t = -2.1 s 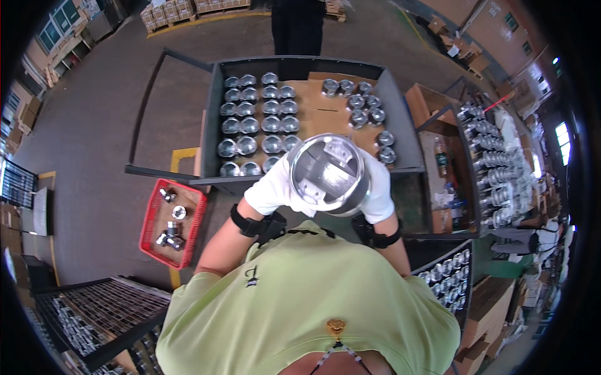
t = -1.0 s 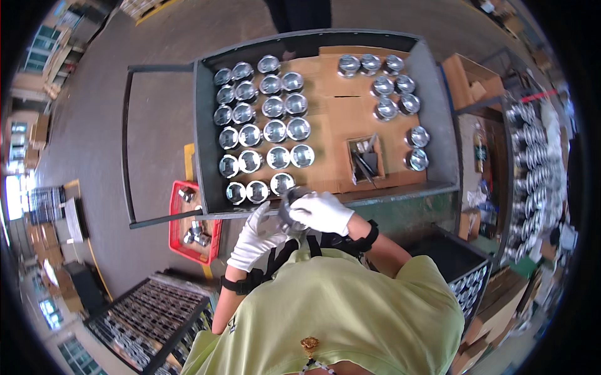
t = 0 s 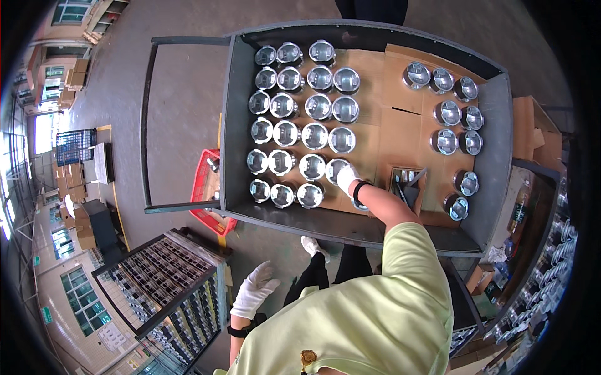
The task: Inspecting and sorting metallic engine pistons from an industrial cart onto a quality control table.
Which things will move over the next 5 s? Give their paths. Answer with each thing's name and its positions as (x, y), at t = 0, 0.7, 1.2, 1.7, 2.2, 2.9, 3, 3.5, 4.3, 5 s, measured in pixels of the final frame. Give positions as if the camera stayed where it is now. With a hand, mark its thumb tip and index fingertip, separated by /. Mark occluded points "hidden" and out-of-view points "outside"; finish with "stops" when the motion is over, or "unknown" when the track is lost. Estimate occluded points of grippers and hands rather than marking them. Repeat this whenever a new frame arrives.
silver engine piston: (337, 171) (356, 195) (267, 328) (261, 350) (286, 366) (323, 366) (327, 363) outside (305, 369) (209, 335)
left hand: (276, 286)/(265, 267) (275, 263)/(269, 242) (261, 319)/(270, 287) (261, 337)/(271, 303) (279, 337)/(310, 332) (293, 367)/(277, 369) (271, 373)/(271, 357) (285, 374)/(303, 358) outside/(282, 355) (213, 339)/(216, 296)
right hand: (326, 176)/(323, 175) (356, 169)/(367, 176) (344, 280)/(325, 279) (332, 326)/(310, 323) outside (323, 344)/(339, 334) (327, 343)/(336, 327) (329, 360)/(333, 341) (357, 332)/(351, 322) (247, 316)/(228, 317)

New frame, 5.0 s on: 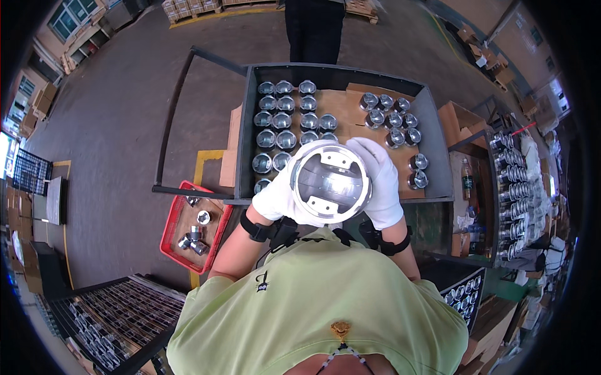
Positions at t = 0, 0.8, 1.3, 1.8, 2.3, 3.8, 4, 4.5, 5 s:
silver engine piston: (331, 182) (353, 142) (352, 154) stops
silver engine piston: (328, 139) (328, 139) (328, 139) (333, 135) (334, 131) (439, 229) (458, 214) (429, 199) (445, 209)
left hand: (319, 216)/(327, 149) (323, 188)/(305, 172) (307, 218)/(294, 208) (313, 218)/(300, 210) (313, 215)/(302, 207) (398, 242)/(384, 164) (409, 213)/(401, 176) (381, 181)/(396, 178) (390, 193)/(387, 168)
right hand: (350, 173)/(352, 143) (342, 160)/(344, 166) (347, 168)/(346, 168) (328, 152)/(328, 155) (337, 153)/(337, 152) (426, 160)/(407, 159) (456, 154)/(439, 153) (441, 211)/(444, 187) (397, 215)/(442, 171)

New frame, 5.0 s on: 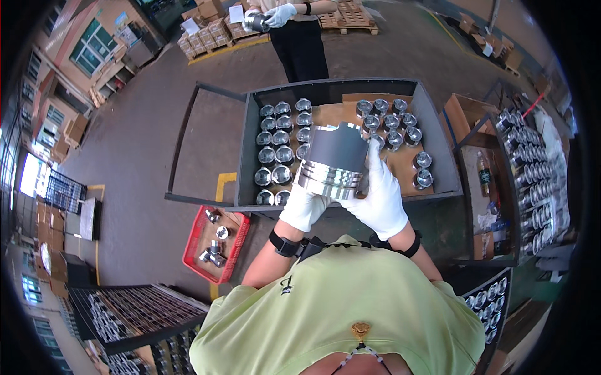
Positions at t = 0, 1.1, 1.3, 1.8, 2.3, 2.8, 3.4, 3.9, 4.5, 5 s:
silver engine piston: (334, 162) (365, 172) (365, 172) (357, 164) (342, 165) (342, 152) (261, 199) (263, 172) (332, 136) (350, 112)
left hand: (322, 171)/(328, 151) (336, 193)/(331, 147) (336, 190)/(328, 147) (318, 170)/(323, 145) (302, 161)/(319, 142) (274, 148)/(286, 128) (240, 209)/(261, 158) (261, 197)/(250, 150) (288, 128)/(286, 107) (342, 124)/(326, 87)
right hand: (340, 195)/(375, 139) (367, 184)/(385, 149) (363, 188)/(378, 155) (358, 192)/(359, 165) (344, 197)/(341, 181) (342, 176)/(334, 164) (278, 181)/(276, 147) (295, 159)/(285, 140) (347, 98)/(328, 109) (318, 107)/(329, 110)

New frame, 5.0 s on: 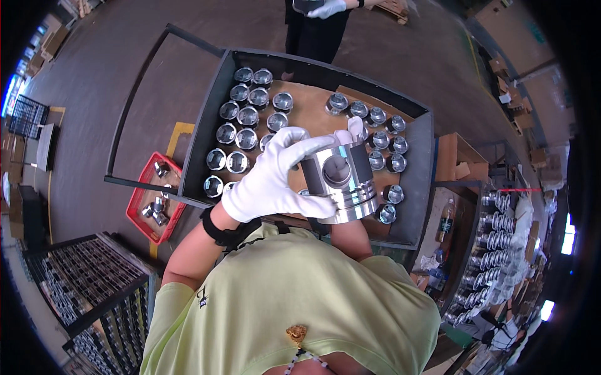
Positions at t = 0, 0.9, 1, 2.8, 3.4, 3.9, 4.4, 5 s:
silver engine piston: (340, 182) (204, 207) (204, 209) (154, 146) (149, 150) (138, 179) (155, 203) (155, 203)
black marker pen: hidden hidden hidden hidden (127, 193) (190, 163) (240, 178) (183, 197)
left hand: (322, 211)/(324, 143) (238, 162)/(264, 167) (241, 163)/(267, 169) (82, 223)/(87, 202) (86, 211)/(83, 211) (90, 219)/(87, 224) (92, 204)/(98, 208) (125, 175)/(134, 175)
right hand: (301, 156)/(314, 163) (302, 165)/(305, 164) (307, 172)/(309, 171) (198, 217)/(201, 208) (105, 243)/(91, 236) (146, 215)/(135, 206) (193, 219)/(189, 206) (173, 227)/(167, 215)

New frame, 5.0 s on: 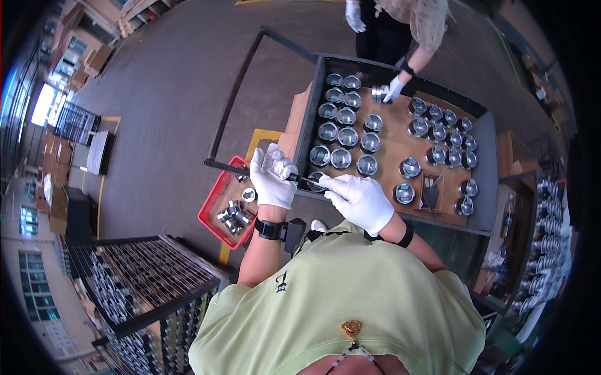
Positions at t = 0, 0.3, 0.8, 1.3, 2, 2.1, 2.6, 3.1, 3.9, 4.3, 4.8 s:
silver engine piston: (367, 185) (367, 185) (367, 185) (363, 187) (389, 157) (391, 150) (381, 203) (367, 222) (433, 230) (383, 223) (363, 182)
black marker pen: (308, 181) (342, 180) (407, 194) (442, 202) hidden hidden hidden hidden hidden hidden hidden
left hand: (258, 148)/(271, 147) (315, 125)/(332, 133) (319, 186)/(321, 189) (324, 249)/(321, 250) (369, 196)/(365, 193) (376, 178)/(381, 175) (386, 231)/(373, 160) (367, 247)/(355, 184) (415, 217)/(417, 199) (358, 219)/(362, 205) (342, 189)/(338, 178)
right hand: (331, 195)/(325, 182) (363, 180)/(359, 168) (428, 207)/(430, 205) (355, 195)/(353, 198) (394, 186)/(384, 183) (400, 186)/(390, 180) (416, 196)/(397, 174) (417, 183)/(380, 176) (435, 206)/(421, 205) (408, 194)/(408, 197) (414, 203)/(420, 200)

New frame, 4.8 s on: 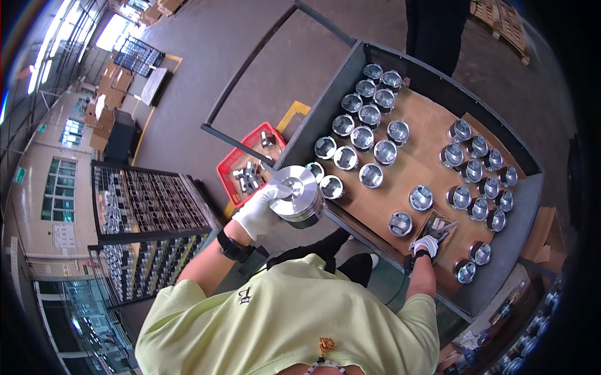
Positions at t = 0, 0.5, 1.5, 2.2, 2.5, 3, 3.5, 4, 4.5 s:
silver engine piston: (297, 195) (311, 202) (311, 266) (311, 274) (335, 285) (354, 302) (331, 314) (338, 279) (339, 238)
flat metal file: hidden hidden (404, 305) (421, 312) (424, 310) (423, 321) (417, 328) (422, 316) (476, 256)
left hand: (287, 192)/(298, 179) (306, 198)/(318, 184) (371, 234)/(380, 239) (383, 240)/(390, 241) (401, 241)/(411, 243) (401, 264)/(423, 236) (391, 267)/(408, 257) (376, 245)/(396, 220) (344, 208)/(373, 189)
right hand: (418, 243)/(425, 243) (437, 250)/(436, 247) (443, 326)/(430, 309) (454, 336)/(449, 316) (459, 337)/(453, 318) (458, 346)/(455, 331) (452, 349)/(446, 339) (455, 341)/(451, 330) (470, 272)/(479, 256)

